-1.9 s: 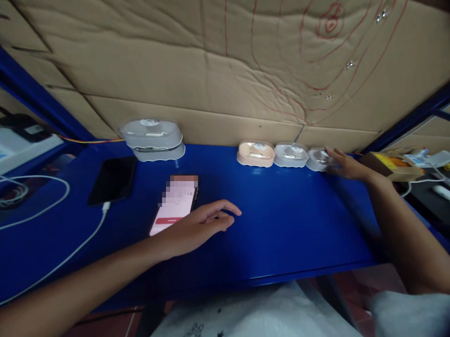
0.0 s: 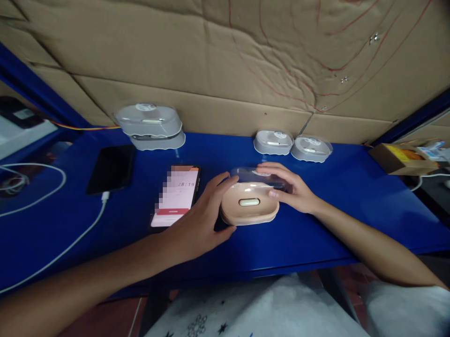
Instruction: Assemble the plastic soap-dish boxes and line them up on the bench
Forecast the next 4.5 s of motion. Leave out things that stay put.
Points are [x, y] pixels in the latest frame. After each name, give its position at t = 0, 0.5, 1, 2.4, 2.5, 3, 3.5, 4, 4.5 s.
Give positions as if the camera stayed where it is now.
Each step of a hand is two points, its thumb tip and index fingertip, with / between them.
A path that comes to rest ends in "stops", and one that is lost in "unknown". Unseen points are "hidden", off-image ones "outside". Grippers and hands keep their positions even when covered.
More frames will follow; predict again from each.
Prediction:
peach soap-dish insert: [249, 203] [249, 207] [247, 204] [240, 201] [239, 198] [241, 193] [238, 201] [237, 195] [236, 194]
clear soap-dish lid: [257, 179] [255, 171] [255, 170] [255, 170] [255, 170] [255, 170] [254, 170] [239, 184] [237, 189]
cream soap-dish base: [250, 223] [249, 227] [245, 228] hidden hidden [238, 216] [236, 224] [238, 215] hidden
left hand: [233, 223]/[238, 178] [239, 228]/[243, 190] [243, 224]/[242, 187] [218, 175]/[232, 179] [219, 173]/[234, 179] [223, 180]/[230, 174] [220, 184]/[228, 180] [218, 177]/[227, 174] [219, 174]/[228, 172]
right hand: [268, 195]/[257, 172] [262, 187]/[258, 162] [256, 234]/[243, 208] [251, 226]/[245, 201] [249, 223]/[244, 197] [248, 224]/[236, 199] [261, 188]/[256, 164] [263, 200]/[252, 173] [256, 213]/[247, 183]

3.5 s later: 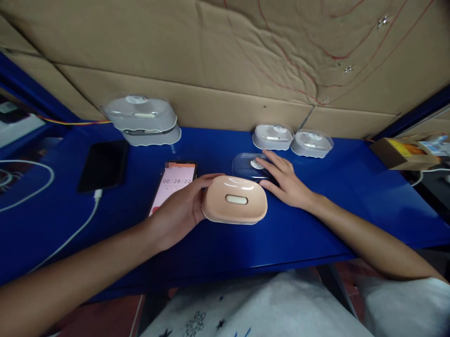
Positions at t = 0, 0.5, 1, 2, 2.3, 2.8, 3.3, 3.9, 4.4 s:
peach soap-dish insert: [235, 199] [234, 193] [232, 192] [241, 193] [259, 190] [327, 171] [319, 159] [307, 142] [316, 144]
clear soap-dish lid: [252, 166] [236, 181] [234, 186] [242, 187] [260, 183] [328, 166] [320, 154] [308, 136] [317, 138]
cream soap-dish base: [234, 222] [236, 212] hidden hidden hidden hidden hidden hidden hidden
grey soap-dish insert: [273, 139] [273, 139] [273, 139] [273, 139] [273, 139] [273, 139] [273, 139] [273, 139] [232, 163]
clear soap-dish lid: [274, 133] [274, 133] [274, 133] [274, 133] [274, 133] [274, 133] [274, 133] [274, 133] [232, 155]
left hand: [217, 181]/[226, 177] [214, 174]/[224, 170] [215, 171]/[226, 168] [227, 187]/[227, 174] [228, 193]/[227, 174] [231, 197]/[236, 190] [231, 199]/[235, 196] [233, 199]/[238, 198] [229, 201]/[229, 169]
right hand: [260, 185]/[254, 160] [261, 197]/[250, 169] [255, 210]/[245, 180] [258, 208]/[243, 185] [279, 200]/[265, 182] [344, 177]/[338, 164] unknown

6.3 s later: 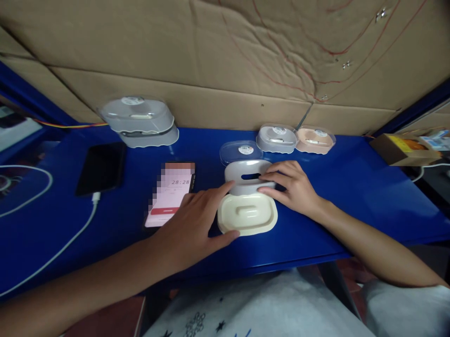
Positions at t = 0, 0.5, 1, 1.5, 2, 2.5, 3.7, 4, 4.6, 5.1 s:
grey soap-dish insert: [249, 177] [248, 171] [255, 166] [236, 196] [230, 190] [232, 192] [231, 200] [224, 196] stops
clear soap-dish lid: [241, 153] [241, 153] [241, 153] [241, 153] [241, 153] [241, 153] [245, 163] [226, 189] stops
cream soap-dish base: [247, 213] [243, 208] [242, 215] [234, 220] [233, 211] [233, 211] [237, 220] hidden hidden hidden
left hand: [234, 230]/[234, 185] [231, 232]/[239, 189] [236, 243]/[236, 188] [232, 205]/[230, 175] [221, 179]/[224, 173] [213, 175]/[224, 168] [217, 179]/[225, 175] [212, 172]/[224, 170] stops
right hand: [259, 191]/[259, 180] [264, 187]/[252, 177] [264, 181]/[256, 171] [248, 225]/[237, 205] [246, 216]/[233, 197] [248, 220]/[239, 201] [246, 173]/[244, 148] [241, 209]/[237, 172] [242, 212]/[236, 172] [242, 219]/[235, 173]

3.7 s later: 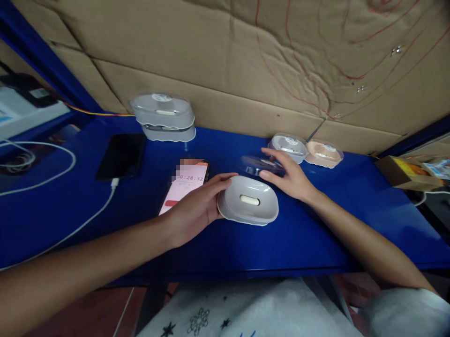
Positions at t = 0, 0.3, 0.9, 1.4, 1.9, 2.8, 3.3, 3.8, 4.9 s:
grey soap-dish insert: [289, 150] [289, 150] [289, 150] [289, 150] [289, 150] [289, 150] [289, 150] [289, 150] [254, 209]
clear soap-dish lid: [290, 144] [290, 144] [290, 144] [290, 144] [290, 144] [290, 144] [290, 144] [290, 144] [260, 195]
grey soap-dish insert: [248, 199] [245, 194] [243, 194] [244, 194] [245, 195] [296, 203] [314, 173] [325, 154] [324, 154]
clear soap-dish lid: [261, 167] [248, 188] [245, 188] [245, 188] [246, 190] [298, 197] [314, 168] [325, 149] [325, 149]
left hand: [232, 179]/[239, 176] [229, 171]/[239, 171] [229, 172]/[238, 173] [230, 172]/[237, 172] [233, 173]/[238, 173] [244, 194]/[251, 189] [248, 205]/[257, 208] [246, 206]/[254, 211] [247, 230]/[249, 180]
right hand: [259, 176]/[258, 153] [252, 211]/[251, 175] [252, 214]/[252, 174] [251, 220]/[251, 175] [253, 221]/[250, 176] [305, 223]/[299, 187] unknown

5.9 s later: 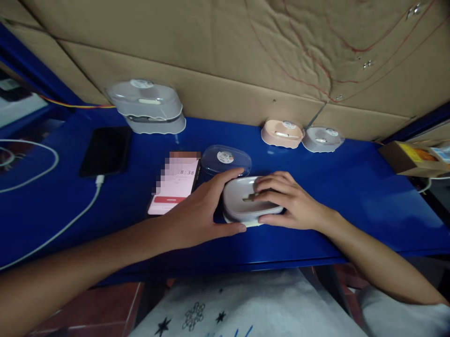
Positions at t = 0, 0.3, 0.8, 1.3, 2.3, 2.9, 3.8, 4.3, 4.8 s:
grey soap-dish insert: [251, 198] [259, 178] [254, 173] [256, 166] [240, 186] [244, 202] [242, 185] [242, 183] [244, 178]
clear soap-dish lid: [226, 161] [226, 161] [226, 161] [226, 161] [226, 161] [232, 152] [244, 179] [243, 177] [245, 172]
cream soap-dish base: [250, 223] [255, 209] [260, 233] [251, 204] [239, 209] [243, 226] hidden hidden hidden
left hand: [244, 227]/[244, 171] [235, 224]/[242, 190] [237, 251]/[253, 220] [236, 223]/[230, 210] [231, 171]/[240, 171] [235, 186]/[242, 182] [226, 165]/[240, 163] [224, 164]/[239, 163] [224, 166]/[231, 159]
right hand: [258, 223]/[253, 203] [261, 198]/[259, 184] [258, 192]/[252, 175] [272, 189]/[258, 175] [250, 213]/[238, 196] [249, 177]/[240, 149] [251, 209]/[252, 165] [252, 208]/[251, 164] [253, 199]/[250, 159]

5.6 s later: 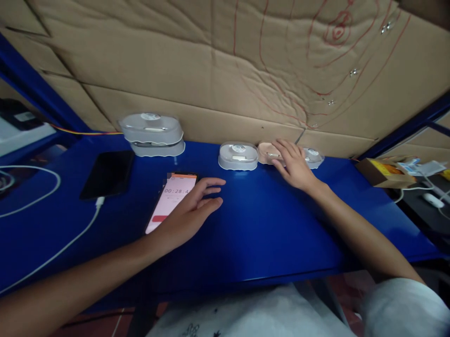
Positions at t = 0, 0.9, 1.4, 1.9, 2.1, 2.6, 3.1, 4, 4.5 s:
grey soap-dish insert: [238, 158] [319, 184] [321, 161] [295, 159] stops
clear soap-dish lid: [238, 153] [320, 178] [322, 156] [296, 154] stops
peach soap-dish insert: [269, 154] [269, 154] [269, 154] [221, 149] [223, 155] [251, 212] [247, 213] [243, 215] [262, 201]
clear soap-dish lid: [270, 149] [270, 149] [270, 149] [220, 144] [222, 150] [251, 204] [248, 197] [245, 175] [245, 175]
left hand: [226, 194]/[226, 184] [227, 206]/[234, 196] [230, 207]/[238, 200] [228, 210]/[237, 202] [225, 206]/[235, 196] [232, 232]/[236, 191] [232, 232]/[237, 192] [237, 237]/[240, 195] [234, 239]/[237, 193]
right hand: [275, 160]/[273, 143] [326, 197]/[324, 183] [325, 161]/[321, 158] [223, 162]/[220, 139] [219, 170]/[211, 152] [255, 217]/[245, 202] [256, 208]/[246, 195] [255, 234]/[243, 218] [262, 227]/[262, 210]

